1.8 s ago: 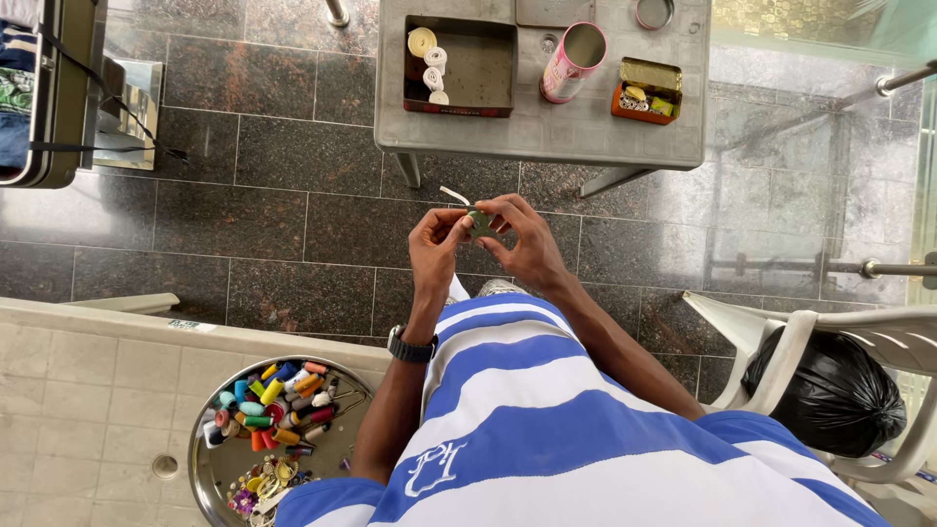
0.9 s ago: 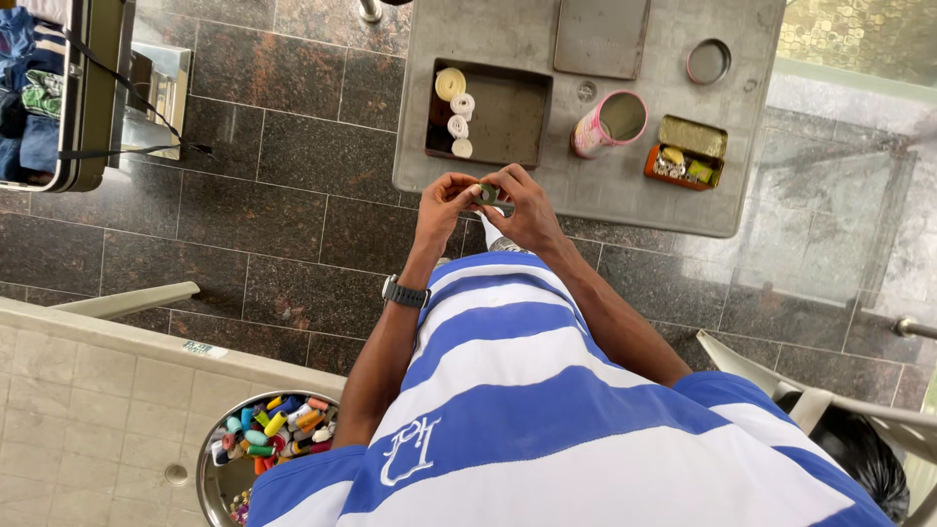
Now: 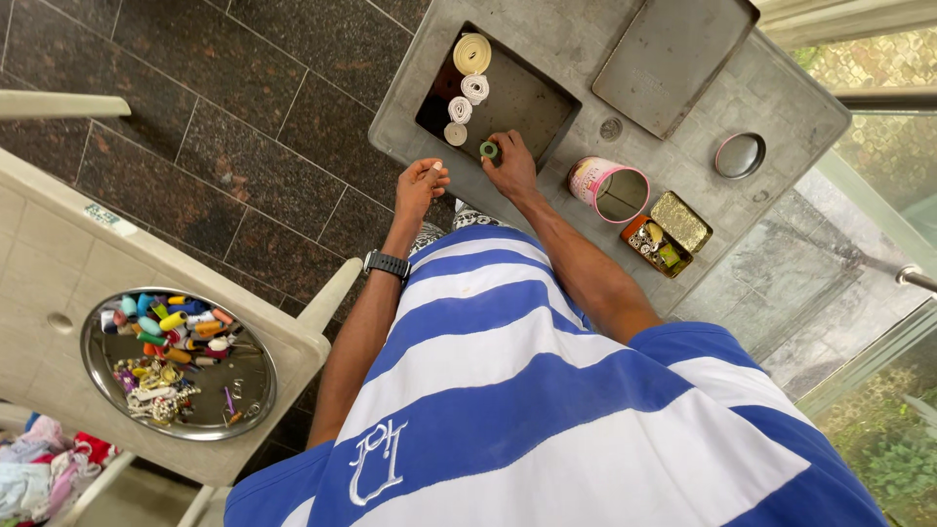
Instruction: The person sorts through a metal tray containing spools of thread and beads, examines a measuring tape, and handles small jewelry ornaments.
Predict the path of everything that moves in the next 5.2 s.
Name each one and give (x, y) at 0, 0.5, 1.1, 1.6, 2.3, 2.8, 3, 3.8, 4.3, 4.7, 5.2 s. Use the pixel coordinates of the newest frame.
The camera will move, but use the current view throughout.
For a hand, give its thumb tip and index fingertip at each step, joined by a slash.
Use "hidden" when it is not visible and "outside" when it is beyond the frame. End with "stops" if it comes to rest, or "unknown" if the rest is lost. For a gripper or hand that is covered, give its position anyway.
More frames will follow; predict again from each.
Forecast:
small green roll: (489, 149) (488, 135) (484, 132) (480, 127) (474, 140) (484, 171) (484, 171) hidden hidden hidden hidden
left hand: (438, 163)/(442, 161) (442, 167)/(444, 166) (465, 153)/(466, 152) (465, 156)/(466, 154) (452, 166)/(455, 163) (426, 202)/(432, 196) (437, 226)/(442, 217) (440, 347)/(441, 331) (434, 384)/(435, 367) (405, 388)/(407, 370) (316, 439)/(317, 421)
right hand: (483, 158)/(491, 139) (488, 148)/(484, 129) (484, 148)/(480, 126) (492, 132)/(483, 117) (487, 144)/(485, 121) (478, 205)/(478, 191) (464, 243)/(459, 228) (450, 390)/(438, 361) (449, 396)/(440, 380) (413, 429)/(403, 402) (327, 474)/(316, 443)

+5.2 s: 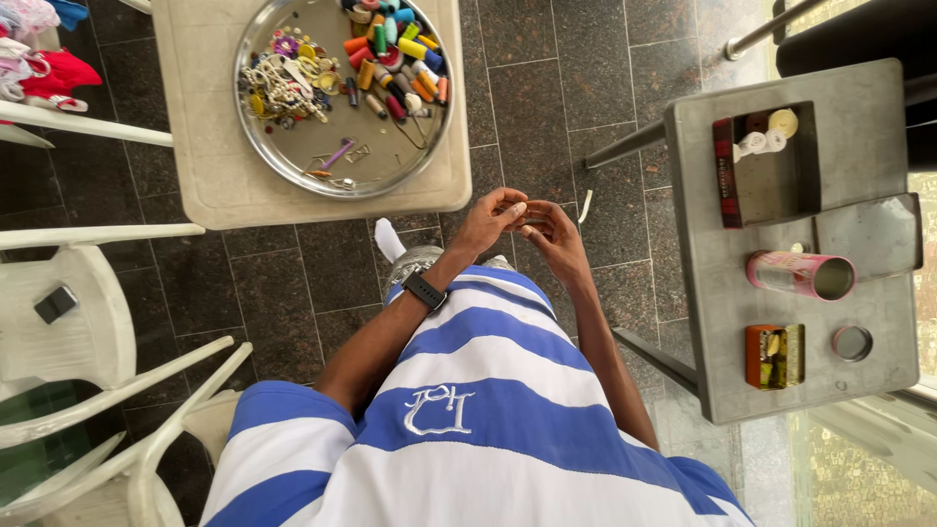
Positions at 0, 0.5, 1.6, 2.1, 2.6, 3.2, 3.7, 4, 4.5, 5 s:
white measuring tape: hidden outside outside outside outside (337, 29) (323, 47) (343, 48) (340, 49) (345, 86)
left hand: (520, 206)/(526, 199) (378, 159)/(388, 154) (308, 147)/(316, 144) (318, 131)/(323, 130) (343, 111)/(339, 105) (363, 91)/(365, 80) (360, 106)/(366, 105) (326, 73)/(332, 76) (269, 86)/(263, 84) (208, 160)/(203, 158)
right hand: (520, 230)/(526, 206) (383, 185)/(394, 167) (384, 59)/(388, 54) (369, 18)/(368, 10) (367, 31)/(368, 28) (295, 23)/(302, 30) outside (365, 19)/(370, 17) (462, 24)/(466, 18) (553, 13)/(559, 5)

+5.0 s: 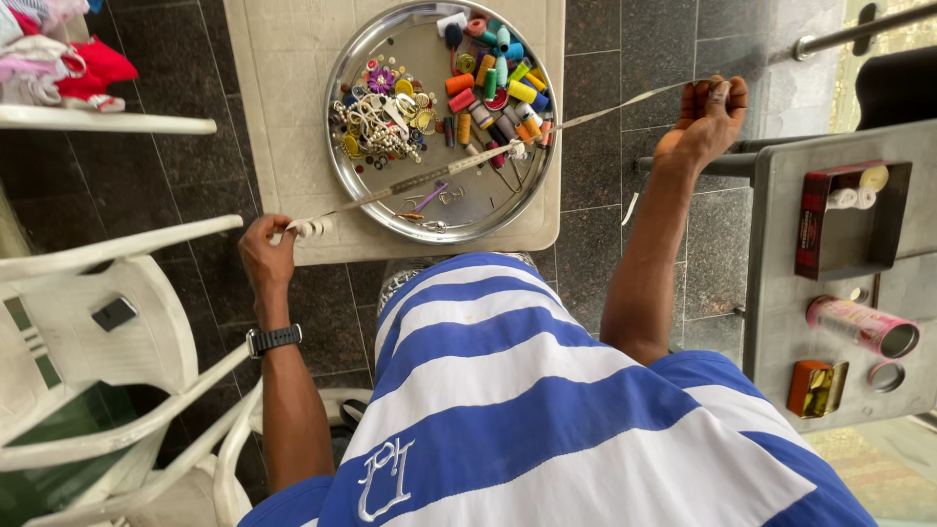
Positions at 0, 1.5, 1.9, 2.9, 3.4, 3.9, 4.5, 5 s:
white measuring tape: (476, 160) (357, 244) (396, 161) (393, 167) (378, 196) (374, 175) (302, 169) (189, 243)
left hand: (294, 226)/(288, 223) (312, 197)/(330, 201) (294, 160)/(331, 162) (316, 145)/(338, 136) (352, 176)/(375, 164) (303, 199)/(303, 131) (194, 146)/(144, 84) (72, 157)/outside
right hand: (732, 83)/(739, 72) (408, 267)/(414, 262) (453, 215)/(470, 214) (514, 172)/(499, 159) (411, 210)/(422, 159) (379, 217)/(389, 183) (404, 265)/(386, 248) (429, 248)/(413, 225)

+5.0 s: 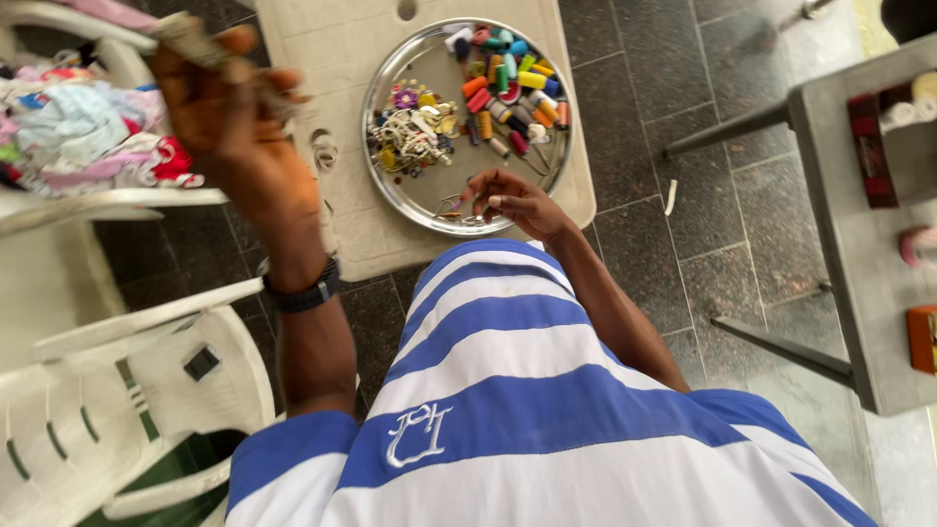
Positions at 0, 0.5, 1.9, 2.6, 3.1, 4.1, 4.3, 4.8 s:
white measuring tape: (310, 132) (355, 94) (431, 110) (379, 186) (465, 111) (451, 81) (457, 84) (458, 98)
left hand: (233, 69)/(175, 31) (319, 88)/(276, 43) outside outside (453, 103)/(467, 131) (426, 84)/(431, 84) (438, 106)/(435, 100) (441, 105)/(439, 98)
right hand: (490, 202)/(474, 185) (387, 150)/(417, 76) (615, 227)/(609, 231) (582, 194)/(580, 176) (499, 93)/(460, 114) (499, 78)/(496, 76) (496, 85)/(493, 81) (509, 84)/(511, 83)

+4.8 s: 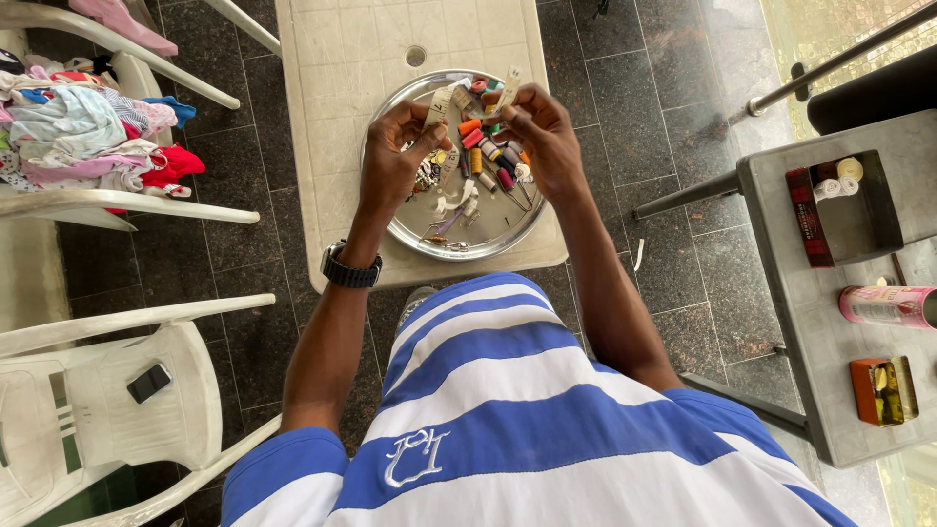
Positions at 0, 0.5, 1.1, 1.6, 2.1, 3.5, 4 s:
white measuring tape: (461, 124) (484, 140) (498, 133) (466, 144) (439, 161) (502, 181) (490, 182)
left hand: (445, 129)/(444, 124) (471, 137)/(473, 101) (491, 67)/(495, 56) (315, 103)/(271, 68) unknown
right hand: (507, 115)/(508, 115) (513, 116)/(505, 108) (451, 192)/(461, 139) (479, 199)/(482, 190) (518, 184)/(513, 177) (553, 137)/(544, 137) (517, 201)/(514, 186)

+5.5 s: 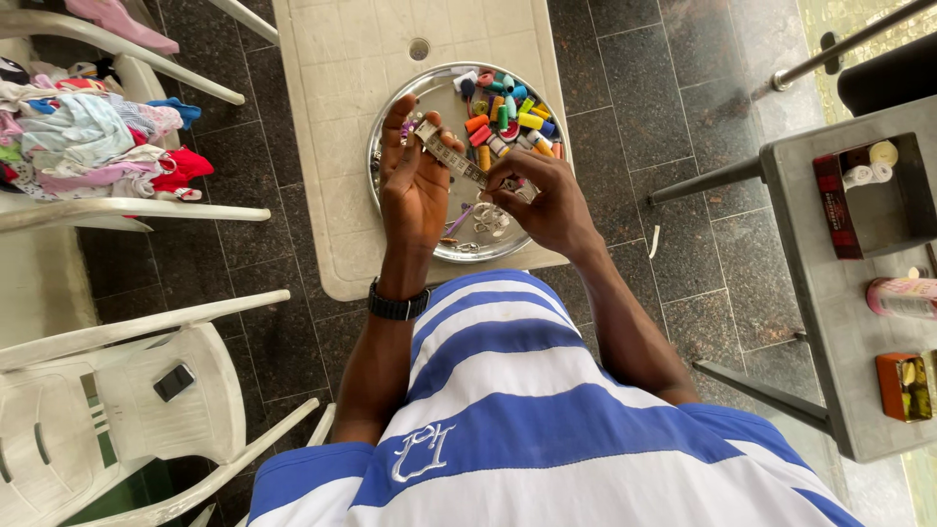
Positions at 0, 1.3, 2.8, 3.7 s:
white measuring tape: (466, 165) (488, 155) (457, 162) (469, 143)
left hand: (415, 139)/(412, 101) (428, 188)/(433, 191) (385, 112)/(374, 105) (414, 35)/(406, 20)
right hand: (484, 198)/(490, 187) (537, 118)/(544, 107) (546, 213)/(534, 197) (512, 219)/(511, 218)

